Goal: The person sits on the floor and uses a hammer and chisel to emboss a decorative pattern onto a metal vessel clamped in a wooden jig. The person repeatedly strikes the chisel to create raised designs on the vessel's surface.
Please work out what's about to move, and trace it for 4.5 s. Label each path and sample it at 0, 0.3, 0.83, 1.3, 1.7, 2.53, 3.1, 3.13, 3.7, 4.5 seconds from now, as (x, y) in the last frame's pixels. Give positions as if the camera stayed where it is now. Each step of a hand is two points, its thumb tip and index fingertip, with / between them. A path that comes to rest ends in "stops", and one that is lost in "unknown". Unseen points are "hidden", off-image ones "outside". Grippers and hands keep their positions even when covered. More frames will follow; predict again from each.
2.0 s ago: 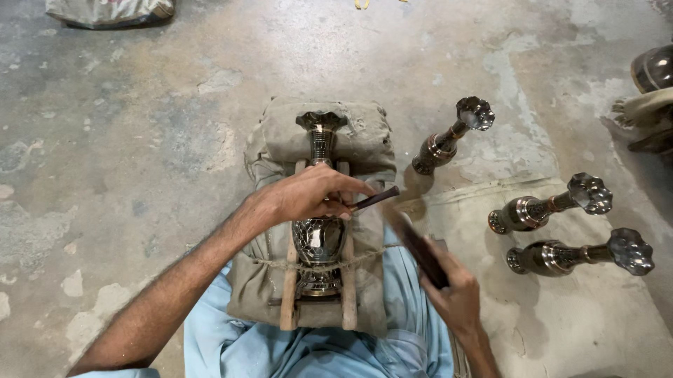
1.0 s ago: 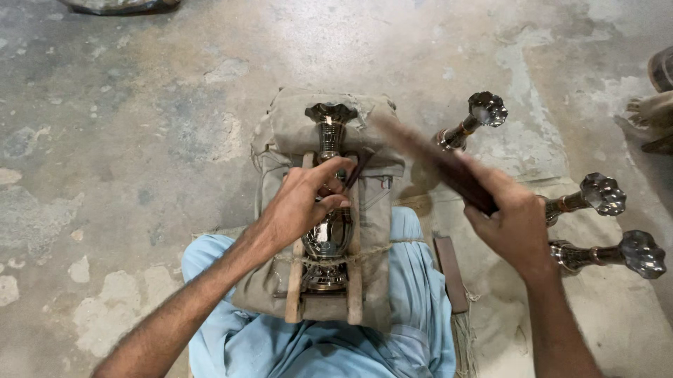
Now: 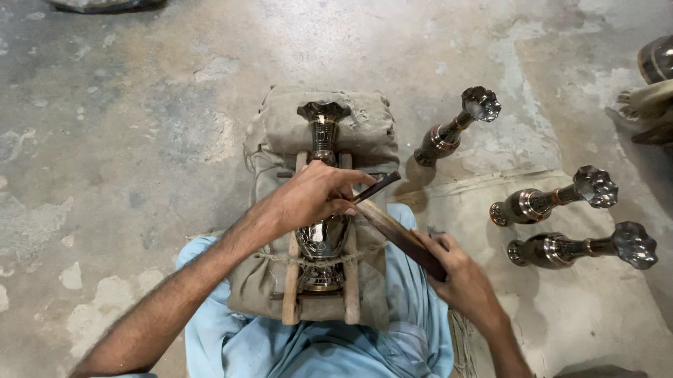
dark metal chisel: (373, 189) (374, 189) (379, 195) (381, 215) (381, 222) (364, 184) (344, 174) (343, 175) (331, 174) (364, 184)
wooden striking stick: (402, 238) (467, 215) (448, 219) (440, 244) (478, 252) (437, 191) (427, 148) (422, 156) (408, 139) (407, 217)
left hand: (351, 208)/(371, 179) (351, 210)/(372, 180) (357, 210)/(381, 187) (358, 225)/(389, 207) (356, 225)/(386, 214) (348, 206)/(361, 171) (340, 204)/(340, 168) (340, 204)/(338, 167) (337, 204)/(327, 167) (349, 209)/(363, 172)
right hand: (428, 276)/(416, 227) (440, 251)/(457, 213) (435, 255)/(452, 226) (429, 270)/(442, 248) (432, 267)/(453, 255) (461, 228)/(464, 188) (472, 189)/(450, 139) (474, 187)/(450, 136) (477, 166)/(441, 121) (441, 253)/(429, 209)

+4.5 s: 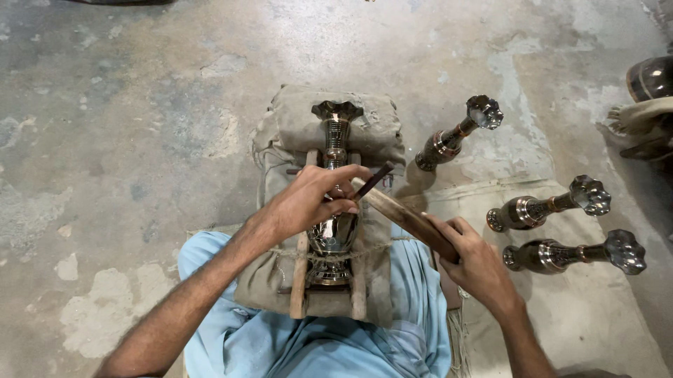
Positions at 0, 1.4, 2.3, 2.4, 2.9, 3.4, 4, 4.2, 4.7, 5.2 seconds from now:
dark metal chisel: (370, 184) (385, 211) (379, 220) (378, 214) (366, 188) (357, 183) (322, 182) (325, 182) (366, 181) (369, 183)
wooden striking stick: (408, 219) (441, 219) (436, 230) (489, 232) (461, 165) (425, 150) (381, 108) (387, 118) (426, 204) (449, 169)
left hand: (355, 208)/(370, 172) (359, 216)/(392, 201) (353, 220)/(382, 213) (348, 219)/(375, 205) (352, 210)/(363, 178) (346, 204)/(354, 172) (336, 204)/(319, 173) (339, 205)/(324, 175) (353, 208)/(362, 169) (353, 206)/(367, 171)
right hand: (440, 256)/(430, 212) (448, 260)/(461, 231) (445, 256)/(463, 238) (451, 250)/(471, 228) (467, 214)/(490, 165) (477, 176)/(459, 134) (448, 155)/(422, 92) (461, 158)/(429, 98) (467, 235)/(455, 198) (479, 215)/(486, 174)

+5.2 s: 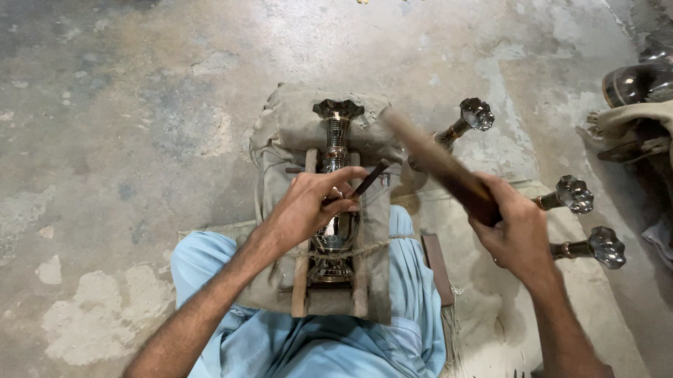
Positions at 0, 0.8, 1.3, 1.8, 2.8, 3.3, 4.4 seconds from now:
dark metal chisel: (367, 182) (367, 185) (370, 190) (376, 202) (370, 219) (345, 191) (308, 192)
wooden striking stick: (444, 169) (477, 141) (494, 153) (485, 192) (462, 241) (450, 154) (352, 123)
left hand: (351, 205)/(365, 170) (355, 208)/(367, 172) (357, 212)/(372, 177) (355, 218)/(379, 190) (345, 226)/(372, 209) (337, 212)/(343, 178) (329, 211)/(306, 185)
right hand: (473, 213)/(480, 174) (454, 201)/(469, 169) (453, 204)/(469, 181) (453, 221)/(471, 207) (446, 241)/(463, 220) (460, 201)/(477, 160) (430, 156)/(395, 99)

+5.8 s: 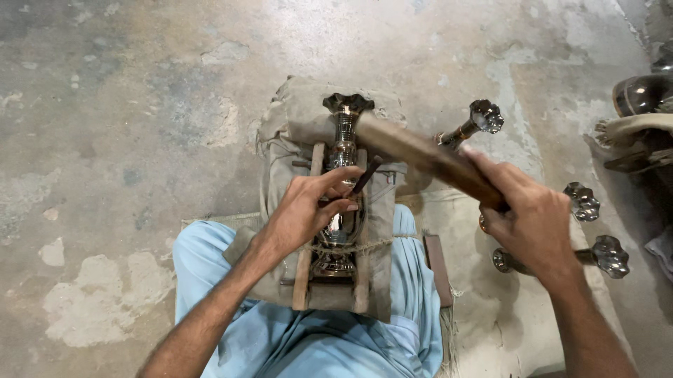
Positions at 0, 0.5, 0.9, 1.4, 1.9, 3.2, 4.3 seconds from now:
dark metal chisel: (363, 180) (364, 183) (365, 187) (367, 192) (369, 200) (358, 189) (347, 193)
wooden striking stick: (433, 161) (431, 174) (447, 145) (421, 185) (423, 192) (434, 195) (420, 138)
left hand: (353, 204)/(360, 169) (352, 208)/(362, 172) (354, 208)/(365, 174) (356, 215)/(370, 182) (350, 218)/(370, 187) (345, 215)/(356, 181) (343, 216)/(343, 179)
right hand: (489, 208)/(474, 152) (484, 214)/(470, 164) (465, 213)/(475, 153) (469, 221)/(458, 175) (469, 229)/(466, 191) (480, 236)/(468, 187) (466, 181)/(462, 128)

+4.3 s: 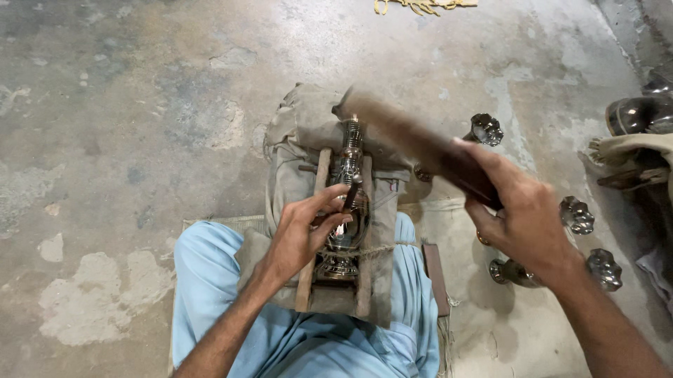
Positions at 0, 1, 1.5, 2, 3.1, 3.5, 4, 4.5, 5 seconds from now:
dark metal chisel: (350, 198) (321, 198) (349, 190) (352, 191) (355, 197) (364, 202) (374, 215) (342, 202) (324, 205)
wooden striking stick: (424, 147) (371, 137) (429, 193) (423, 154) (430, 143) (412, 187) (426, 202) (423, 168) (399, 169)
left hand: (346, 220)/(347, 185) (336, 218)/(317, 191) (349, 216)/(344, 180) (351, 217)/(349, 180) (350, 222)/(351, 185) (351, 223)/(363, 191) (350, 231)/(373, 207) (339, 221)/(335, 188) (337, 223)/(321, 197)
right hand: (467, 190)/(465, 138) (437, 178)/(415, 116) (461, 212)/(431, 176) (469, 197)/(459, 145) (464, 204)/(465, 147) (464, 204)/(452, 173) (466, 232)/(464, 193) (471, 202)/(467, 156) (442, 181)/(410, 144)

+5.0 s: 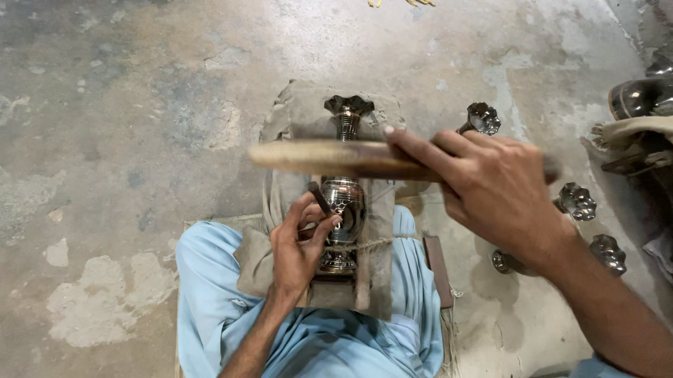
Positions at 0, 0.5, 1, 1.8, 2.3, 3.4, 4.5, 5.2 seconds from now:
dark metal chisel: (322, 201) (318, 200) (342, 196) (348, 194) (356, 198) (357, 209) (326, 216) (332, 204)
wooden striking stick: (394, 162) (392, 156) (422, 188) (421, 152) (432, 162) (427, 200) (423, 199) (416, 148)
left hand: (335, 218)/(318, 193) (336, 219)/(316, 193) (345, 218)/(335, 185) (347, 219)/(343, 184) (346, 222)/(352, 186) (343, 228)/(353, 200) (333, 227)/(320, 208) (336, 219)/(326, 191)
right hand: (438, 172)/(404, 136) (438, 171)/(413, 129) (455, 203)/(424, 170) (454, 197)/(455, 138) (450, 215)/(463, 160) (469, 218)/(464, 182) (465, 197)/(425, 171) (459, 180)/(454, 133)

